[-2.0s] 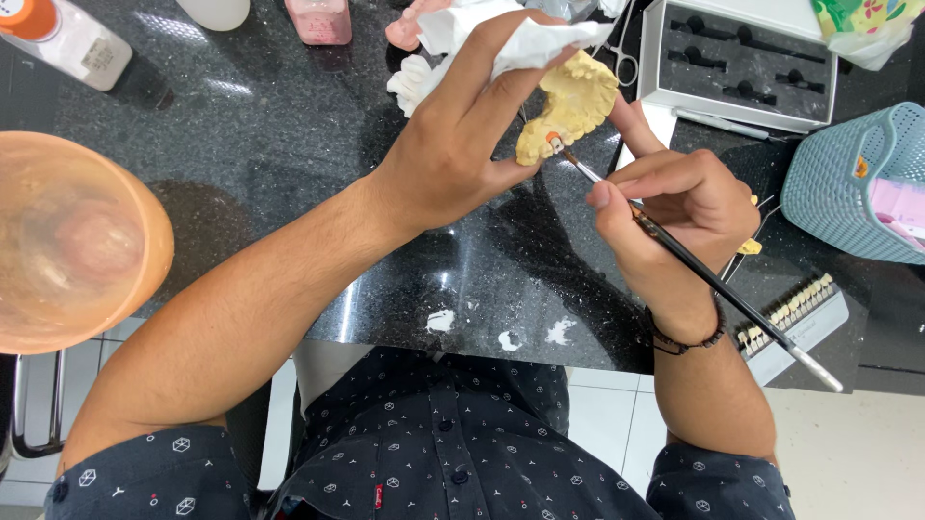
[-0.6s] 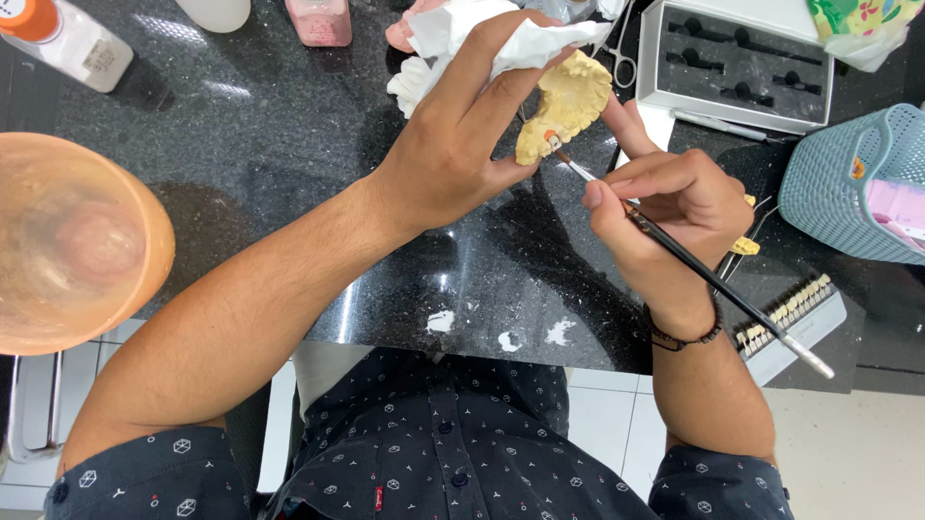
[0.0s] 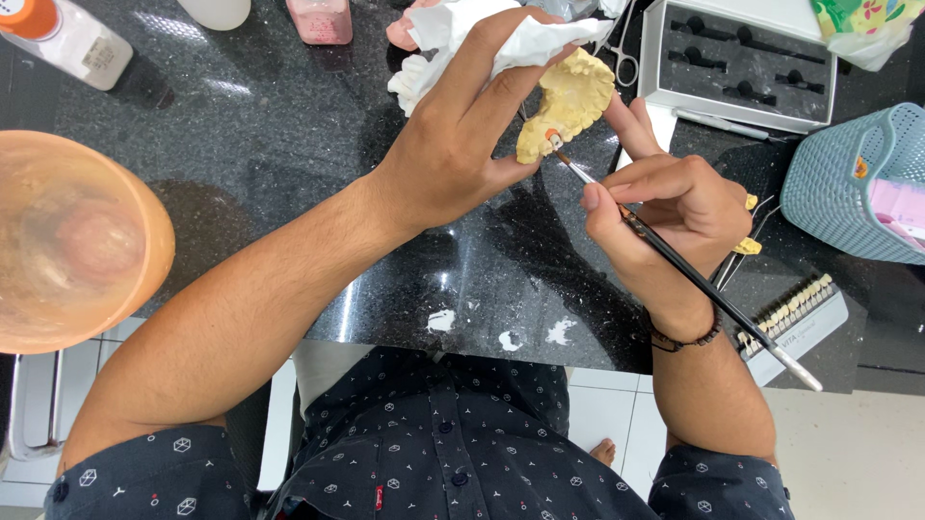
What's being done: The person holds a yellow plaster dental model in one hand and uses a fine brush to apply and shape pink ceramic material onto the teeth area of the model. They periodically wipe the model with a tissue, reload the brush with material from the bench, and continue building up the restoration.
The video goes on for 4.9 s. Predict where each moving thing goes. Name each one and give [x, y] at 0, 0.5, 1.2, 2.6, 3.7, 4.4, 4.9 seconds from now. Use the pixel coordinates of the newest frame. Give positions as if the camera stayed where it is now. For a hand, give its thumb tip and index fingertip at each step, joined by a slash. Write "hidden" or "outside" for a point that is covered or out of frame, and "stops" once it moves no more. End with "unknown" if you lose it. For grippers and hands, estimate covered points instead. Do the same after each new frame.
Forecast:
large yellow plaster dental model: [572, 103] [568, 102] [562, 107] [553, 97] [553, 102] [553, 109] [552, 109]
fine black-handled brush: [685, 267] [677, 266] [670, 270] [678, 261] [675, 266] [661, 267] [660, 267]
large white tissue: [523, 39] [519, 38] [514, 45] [474, 30] [500, 37] [504, 52] [503, 50]
left hand: [539, 146]/[549, 70] [541, 140]/[545, 67] [534, 143]/[540, 72] [532, 150]/[524, 43] [524, 146]/[534, 61] [517, 144]/[535, 75] [524, 143]/[534, 74]
right hand: [590, 183]/[619, 200] [586, 179]/[617, 196] [579, 182]/[610, 202] [596, 182]/[615, 179] [586, 189]/[600, 186] [570, 189]/[589, 189] [570, 189]/[588, 190]

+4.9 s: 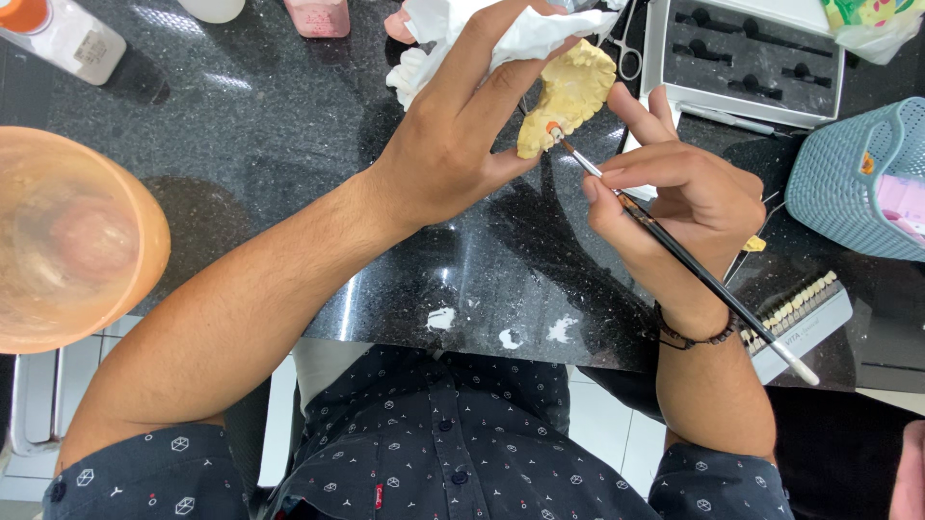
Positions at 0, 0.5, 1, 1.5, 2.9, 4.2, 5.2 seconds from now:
large yellow plaster dental model: [572, 95] [572, 95] [572, 100] [571, 101] [579, 117] [576, 121] [577, 132]
fine black-handled brush: [685, 259] [687, 260] [688, 265] [692, 272] [679, 276] [640, 282] [699, 268]
large white tissue: [523, 33] [523, 33] [522, 39] [522, 39] [524, 30] [524, 35] [541, 50]
left hand: [541, 132]/[556, 57] [541, 133]/[552, 60] [531, 144]/[559, 61] [533, 144]/[553, 67] [572, 179]/[550, 56] [569, 187]/[545, 62] [560, 192]/[562, 76]
right hand: [590, 178]/[610, 178] [589, 179]/[609, 180] [590, 180]/[610, 184] [596, 180]/[614, 185] [636, 212]/[662, 204] [589, 208]/[622, 209] [668, 205]/[698, 211]

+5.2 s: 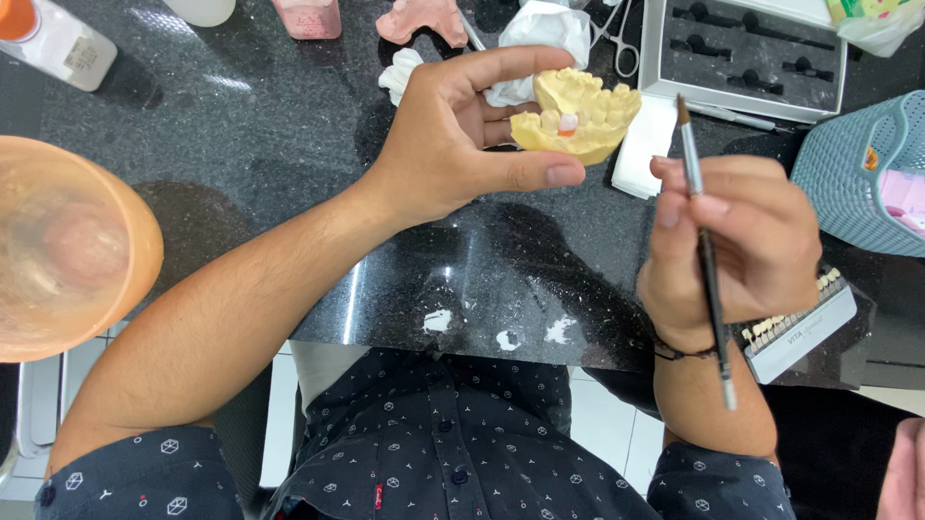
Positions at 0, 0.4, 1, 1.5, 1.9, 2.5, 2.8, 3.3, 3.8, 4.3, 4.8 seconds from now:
large yellow plaster dental model: [581, 117] [510, 40] [497, 45] [502, 50] [527, 54] [576, 138] [577, 138] [577, 138] [575, 138] stops
fine black-handled brush: [705, 251] [789, 223] [625, 188] [615, 194] [722, 222] [644, 271] [640, 270] [638, 271] [648, 267] [634, 274] [632, 274]
large white tissue: [543, 33] [443, 34] [425, 40] [426, 44] [443, 43] [533, 60] [533, 59] [535, 58] [530, 56] stops
left hand: [564, 178]/[565, 61] [516, 79]/[499, 11] [505, 76]/[484, 28] [513, 85]/[488, 33] [536, 116]/[502, 27] [566, 202]/[557, 85] [568, 202]/[555, 86] [567, 201]/[555, 85] [567, 205]/[548, 94] stops
right hand: [674, 189]/[704, 194] [648, 146]/[668, 163] [529, 177]/[553, 185] [522, 180]/[545, 186] [658, 165]/[673, 171] [596, 219]/[631, 218] [591, 213]/[627, 218] [589, 212]/[619, 216] [605, 214]/[639, 212] [585, 209]/[618, 213] [583, 209]/[618, 213]

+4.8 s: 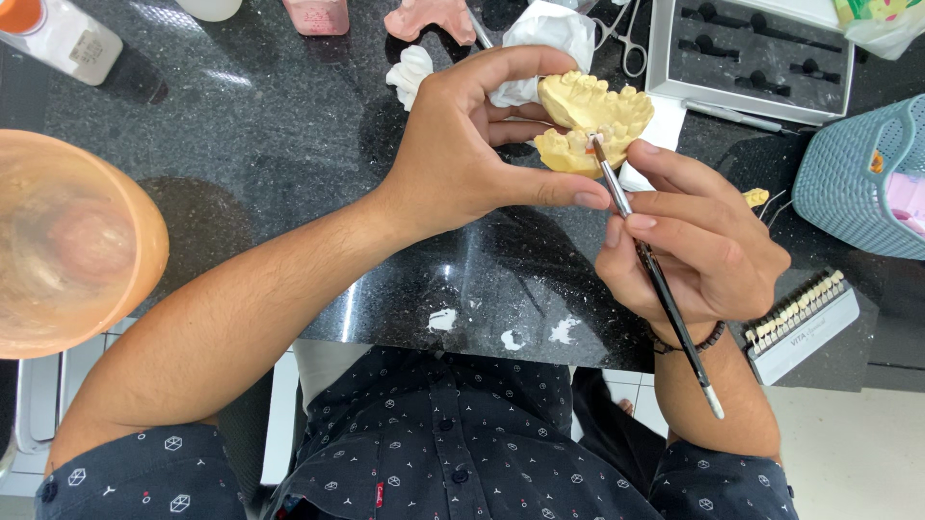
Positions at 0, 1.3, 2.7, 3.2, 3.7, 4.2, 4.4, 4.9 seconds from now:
large yellow plaster dental model: [594, 123] [595, 122] [580, 89] [523, 118] [512, 225] stops
fine black-handled brush: [658, 276] [657, 275] [678, 270] [722, 265] [699, 327] [691, 339] stops
large white tissue: [549, 32] [551, 30] [526, 16] [574, 123] [563, 196] [560, 169] [559, 164] [555, 162]
left hand: [590, 195]/[568, 74] [586, 191]/[571, 65] [576, 167]/[549, 34] [507, 38]/[568, 140] [569, 177]/[525, 231] [572, 190]/[526, 234] [572, 189]/[526, 229] [571, 191]/[530, 225]
right hand: [606, 204]/[645, 209] [605, 204]/[644, 209] [629, 203]/[667, 208] [673, 202]/[682, 181] [618, 261]/[657, 264] [600, 258]/[635, 264] stops

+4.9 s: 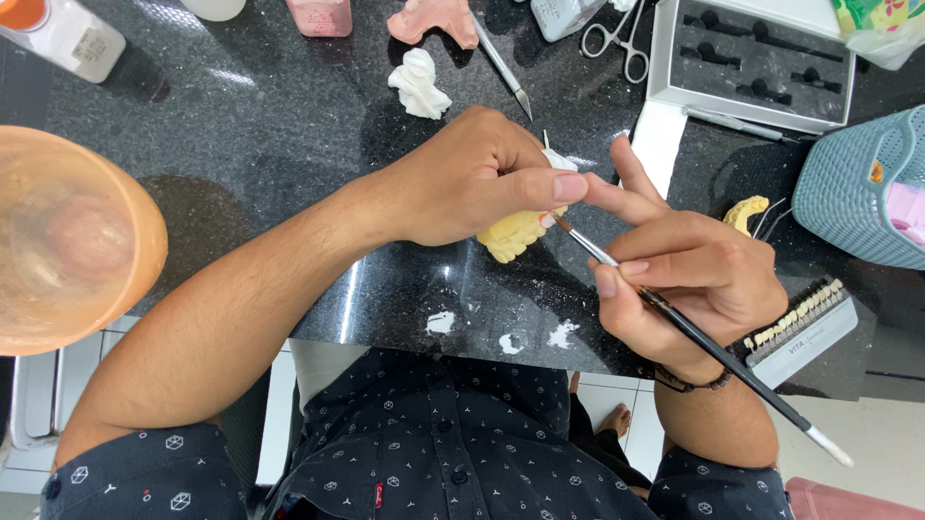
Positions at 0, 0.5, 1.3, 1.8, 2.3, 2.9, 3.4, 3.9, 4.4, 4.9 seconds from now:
large yellow plaster dental model: [515, 230] [516, 229] [488, 81] [452, 38] [457, 38] [416, 26] [452, 46] [506, 148] [524, 182] [524, 182]
fine black-handled brush: [702, 339] [707, 341] [779, 245] [783, 220] [87, 313] [719, 214] [777, 285] [644, 300] [629, 321] [628, 318]
large white tissue: [561, 163] [559, 160] [569, 107] [507, 67] [489, 83] [478, 79] [487, 84] [525, 102] [542, 126] [540, 124]
left hand: [577, 192]/[534, 226] [579, 195]/[541, 222] [460, 1]/[575, 96] outside outside/[519, 26] outside outside/[470, 69] [512, 108]/[513, 154] [531, 150]/[516, 176] [533, 152]/[516, 175]
right hand: [606, 262]/[642, 264] [611, 256]/[645, 262] [754, 177]/[786, 179] [697, 147]/[702, 123] outside [701, 172]/[703, 175] [723, 227]/[722, 221] [584, 219]/[607, 214] [563, 235]/[589, 239] [560, 232]/[590, 232]

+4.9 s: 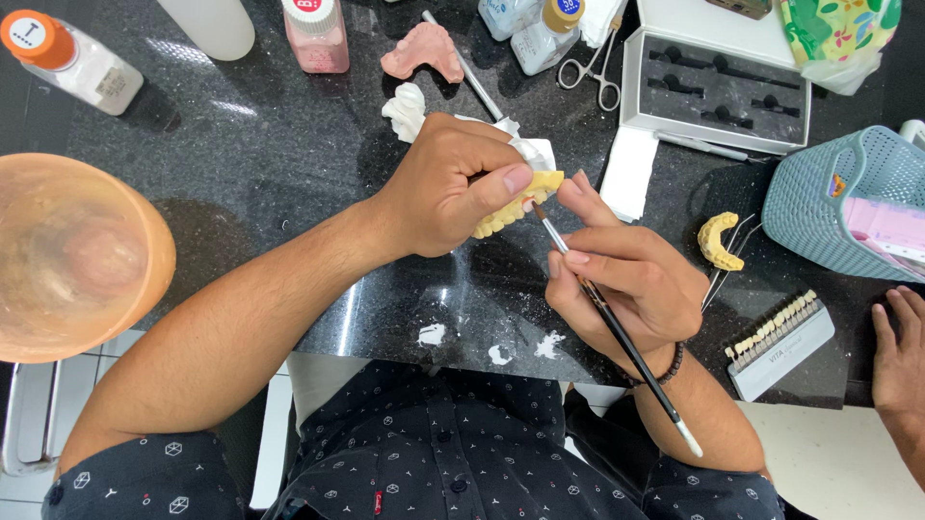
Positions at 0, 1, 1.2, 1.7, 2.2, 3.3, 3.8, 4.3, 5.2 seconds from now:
large yellow plaster dental model: [516, 204] [515, 206] [517, 207] [517, 209] [516, 204] [516, 203] [516, 202] [517, 201] [500, 190]
fine black-handled brush: [617, 329] [621, 333] [623, 332] [622, 335] [621, 332] [613, 332] [610, 332] [610, 332] [642, 309]
large white tissue: [529, 150] [526, 151] [527, 153] [527, 155] [518, 148] [532, 219] [530, 219] [530, 218] [558, 224]
left hand: [523, 176]/[508, 197] [521, 183]/[513, 196] [522, 185]/[518, 198] [524, 186]/[512, 199] [525, 175]/[516, 207] [525, 163]/[485, 223] [525, 160]/[488, 223] [525, 160]/[495, 223] [507, 115]/[544, 229]
right hand: [550, 249]/[578, 249] [547, 248]/[578, 251] [552, 248]/[580, 248] [549, 248]/[580, 251] [554, 251]/[583, 251] [548, 248]/[575, 248] [542, 250]/[571, 249] [540, 251]/[566, 248] [602, 245]/[627, 238]

